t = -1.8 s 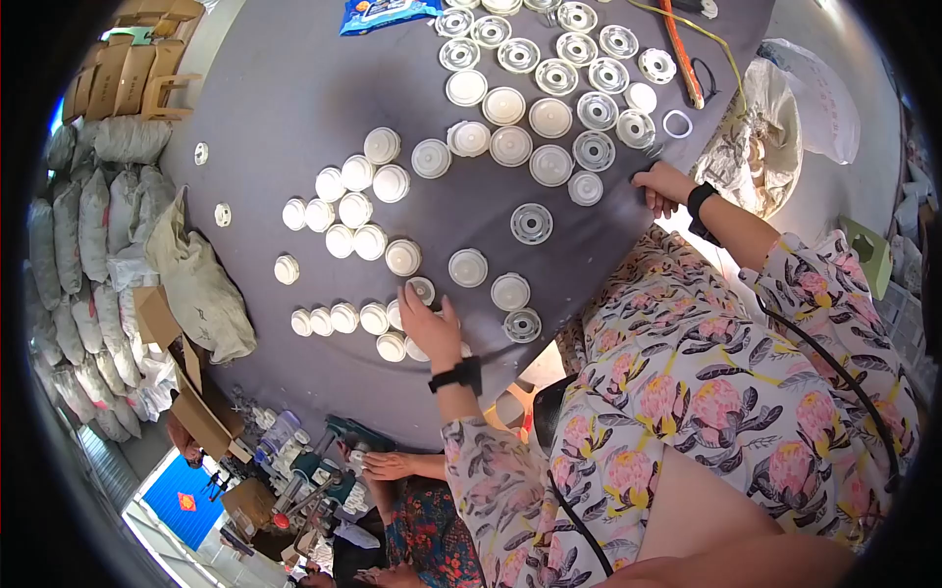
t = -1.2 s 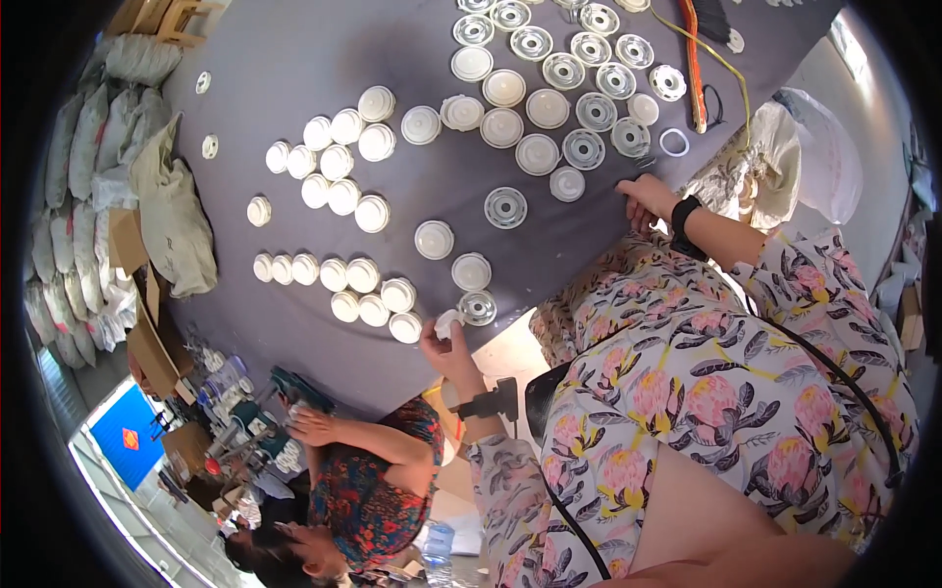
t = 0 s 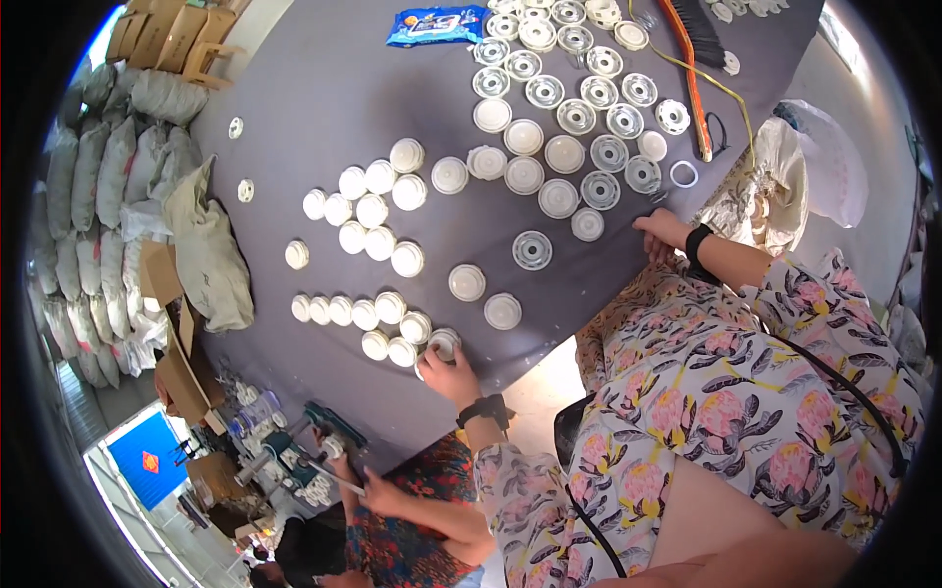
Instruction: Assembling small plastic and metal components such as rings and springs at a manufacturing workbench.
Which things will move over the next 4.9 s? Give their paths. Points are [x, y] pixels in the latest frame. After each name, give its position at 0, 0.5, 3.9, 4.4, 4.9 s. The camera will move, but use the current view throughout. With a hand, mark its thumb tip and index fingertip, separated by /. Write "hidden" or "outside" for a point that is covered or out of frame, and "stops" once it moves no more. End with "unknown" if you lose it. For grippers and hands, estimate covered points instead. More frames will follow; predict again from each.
white plastic cap: hidden hidden hidden [666, 124] [551, 352]
left hand: [456, 346]/[435, 346] [470, 221]/[461, 214] [490, 384]/[482, 377] [584, 237]/[551, 183] [567, 365]/[537, 318]

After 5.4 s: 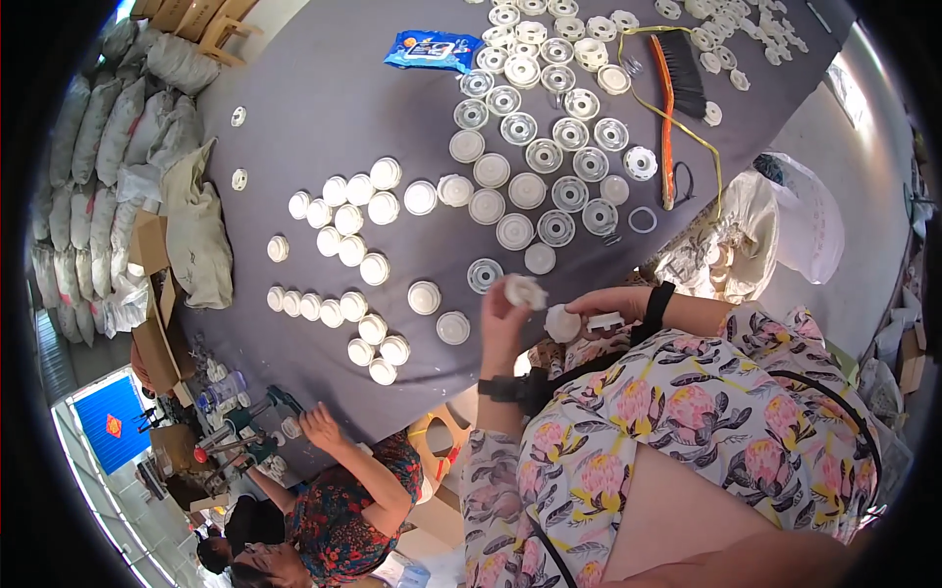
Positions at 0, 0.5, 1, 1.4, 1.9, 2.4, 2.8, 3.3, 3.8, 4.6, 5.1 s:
white plastic cap: [524, 293] [482, 281] [490, 271] stops
white plastic cap: [562, 323] [566, 288] [560, 282] [542, 240] [541, 240] [542, 227] [543, 218] [544, 206] stops
white plastic cap: [605, 320] [601, 302] [588, 305] [602, 288] [599, 278] [560, 245] [525, 233] [557, 161] stops
left hand: [535, 307]/[515, 282] [494, 289]/[460, 277] [573, 291]/[559, 257] [554, 245]/[535, 221] [566, 249]/[548, 220] [589, 242]/[576, 210] [558, 236]/[555, 208] [574, 344]/[564, 331] [577, 416]/[578, 412] [598, 436]/[599, 426] [626, 414]/[606, 382]
right hand: [569, 311]/[572, 332] [579, 277]/[584, 294] [574, 274]/[569, 284] [596, 250]/[588, 261] [604, 240]/[597, 251] [606, 200]/[596, 205] [605, 212]/[597, 222] [584, 333]/[592, 332] [586, 327]/[588, 315] [597, 323]/[593, 309] [562, 301]/[564, 290]

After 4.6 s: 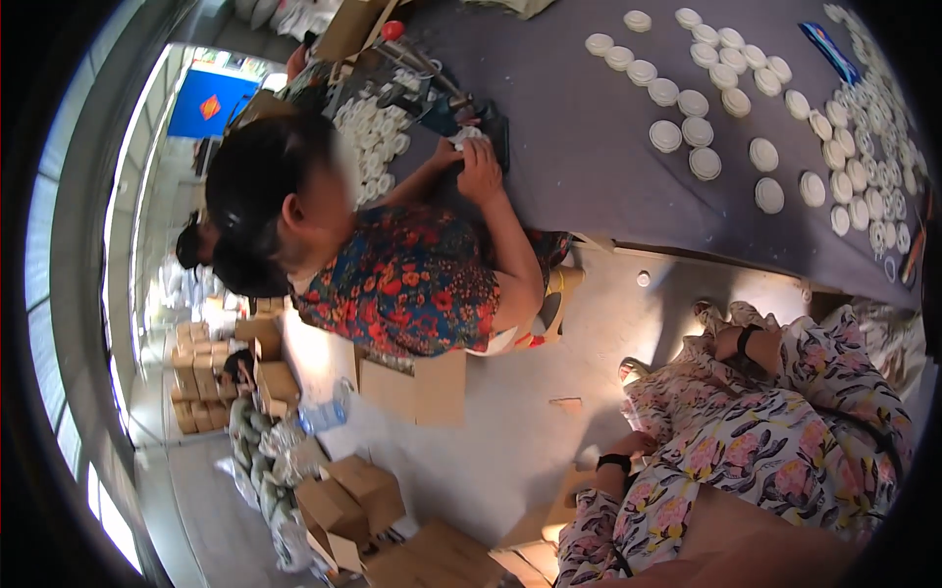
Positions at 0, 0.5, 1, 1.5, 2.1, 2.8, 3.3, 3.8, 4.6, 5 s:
white plastic cap: [643, 278] [643, 278] [643, 278] [668, 246] hidden hidden hidden [793, 265] [759, 277] [786, 272]
left hand: [653, 451]/[654, 446] [684, 450]/[687, 413] [694, 429]/[676, 396] [700, 447]/[680, 416] [711, 411]/[698, 398] [737, 375]/[733, 359] [738, 345]/[727, 347] [782, 277]/[785, 255] [760, 287]/[757, 264] [767, 292]/[774, 264]
right hand: [720, 359]/[718, 352] [700, 332]/[703, 329] [686, 289]/[682, 270] [680, 310]/[677, 294] [705, 374]/[704, 357] [729, 361]/[720, 363] [757, 347]/[749, 353] [838, 309]/[830, 314] [778, 277]/[779, 270] [824, 300]/[818, 308]

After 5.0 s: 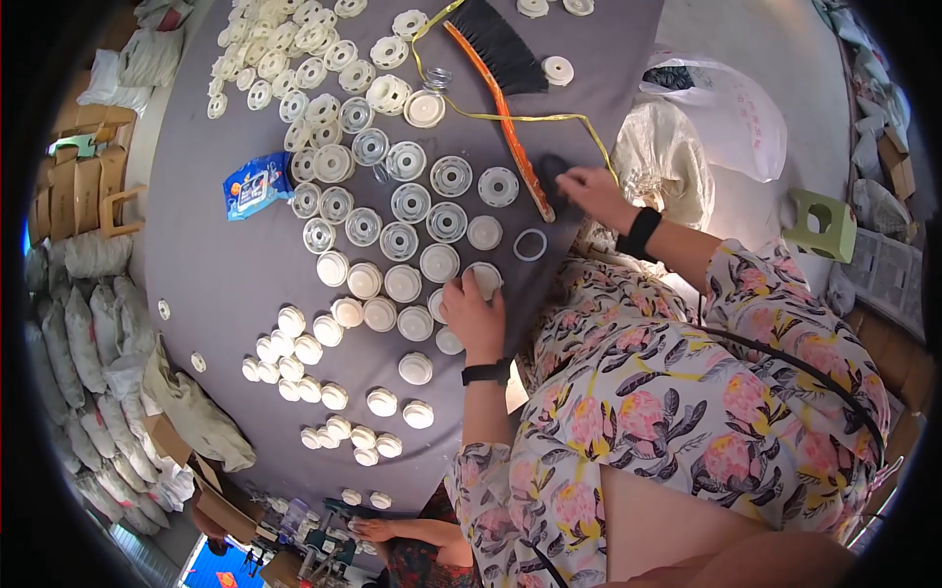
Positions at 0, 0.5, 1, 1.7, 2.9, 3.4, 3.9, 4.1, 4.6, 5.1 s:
white plastic cap: [439, 263] [406, 294] hidden hidden hidden hidden hidden hidden hidden hidden
white plastic cap: [483, 279] [447, 306] hidden hidden hidden hidden hidden hidden hidden hidden
white plastic cap: hidden hidden hidden [530, 6] outside [592, 19] [595, 23] [594, 44] [576, 200] [421, 317]
white plastic disc: [556, 71] [556, 71] [556, 71] [556, 71] [556, 71] [556, 71] [580, 52] [589, 45] [574, 15] [574, 15]
round white capped assembly: [402, 284] [378, 316] hidden hidden hidden hidden hidden hidden hidden hidden
round white capped assembly: [380, 313] [359, 341] hidden hidden hidden hidden hidden hidden hidden hidden
round white capped assembly: [415, 322] [393, 353] hidden hidden hidden hidden hidden hidden hidden hidden
left hand: [497, 296]/[464, 271] [466, 305]/[417, 281] [386, 343]/[339, 340] [325, 141]/[287, 125] [414, 314]/[365, 291] [420, 313]/[370, 290] [428, 333]/[380, 313] [439, 343]/[391, 322] [468, 346]/[439, 316] [436, 291]/[412, 271]
right hand: [553, 184]/[558, 193] [577, 148]/[573, 172] [566, 146]/[573, 167] [562, 161]/[568, 189] [553, 11]/outside [579, 44]/[574, 19] [581, 63]/[586, 26] [590, 60]/[599, 27] [533, 129]/[475, 194] [489, 279]/[487, 298]

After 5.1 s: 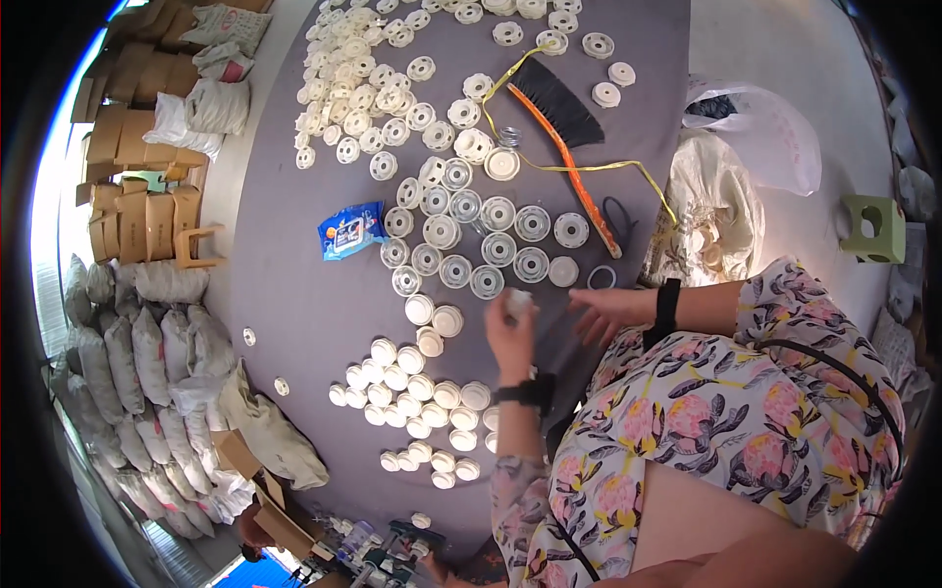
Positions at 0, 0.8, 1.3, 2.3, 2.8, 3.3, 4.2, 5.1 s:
white plastic cap: [518, 304] [432, 283] stops
bunch of metal springs: hidden hidden hidden hidden hidden [769, 157] [460, 394] [473, 354]
beige woven sack: [711, 209] [703, 188] [698, 177] [713, 207] stops
round white capped assembly: [430, 341] [430, 341] [430, 341] [430, 341] [430, 341] [430, 341] [430, 341] [410, 358]
left hand: [528, 305]/[508, 289] [504, 277]/[482, 258] [599, 286]/[598, 257] [625, 187]/[592, 126] [627, 191]/[597, 125] [634, 171]/[602, 114] [479, 419]/[450, 389] [390, 368]/[364, 353]
right hand: [572, 290]/[571, 314] [687, 230]/[681, 237] [696, 189]/[693, 184] [722, 180]/[722, 175] [726, 185]/[729, 179] [775, 153]/[770, 155] [479, 358]/[467, 379] [473, 334]/[485, 328]

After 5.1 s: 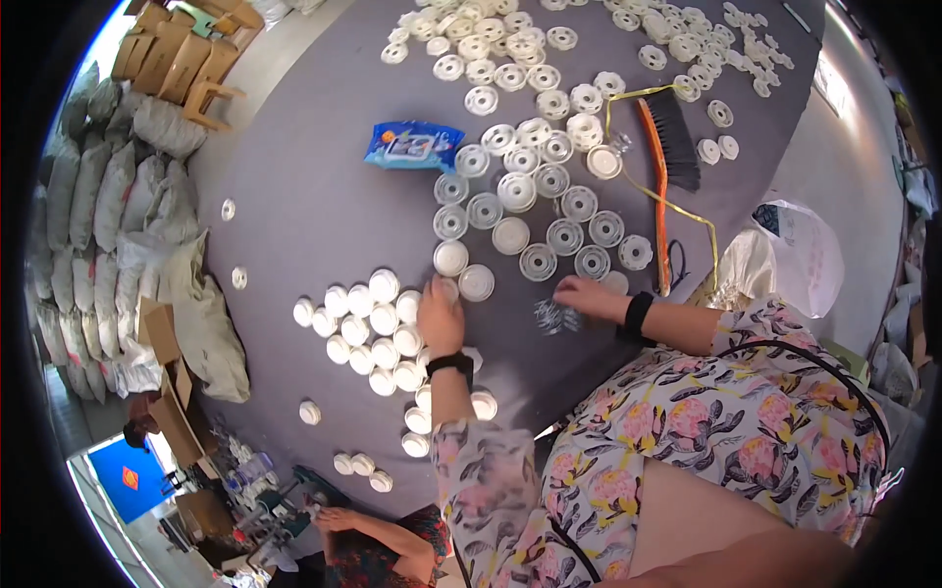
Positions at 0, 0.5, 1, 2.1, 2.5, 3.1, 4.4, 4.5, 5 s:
round white capped assembly: hidden [506, 189] [485, 231] [469, 251] [469, 251] [469, 251] hidden hidden hidden
round white capped assembly: hidden hidden hidden [451, 226] [454, 230] [454, 246] [432, 255] stops
round white capped assembly: hidden hidden hidden hidden hidden hidden [404, 408] [388, 413] [352, 427]
round white capped assembly: hidden hidden hidden hidden hidden hidden [387, 449] [371, 450] [358, 452]
round white capped assembly: hidden hidden hidden hidden hidden hidden [412, 332] [395, 347] [366, 363]
round white capped assembly: hidden hidden hidden hidden hidden hidden [442, 306] [424, 320] [390, 350]
round white capped assembly: hidden hidden hidden hidden hidden hidden [429, 362] [411, 376] [381, 391]
left hand: [456, 299]/[437, 278] [496, 221]/[475, 201] [479, 271]/[457, 250] [433, 223]/[422, 214] [474, 250]/[457, 218] [452, 259]/[447, 233] [462, 416]/[405, 411] [445, 421]/[391, 414] [484, 416]/[451, 387]
right hand: [556, 298]/[557, 294] [569, 322]/[567, 301] [561, 324]/[557, 309] [562, 285]/[563, 272] [537, 270]/[535, 259] [546, 267]/[544, 256] [444, 378]/[396, 334] [426, 390]/[380, 348] [421, 317]/[394, 277]

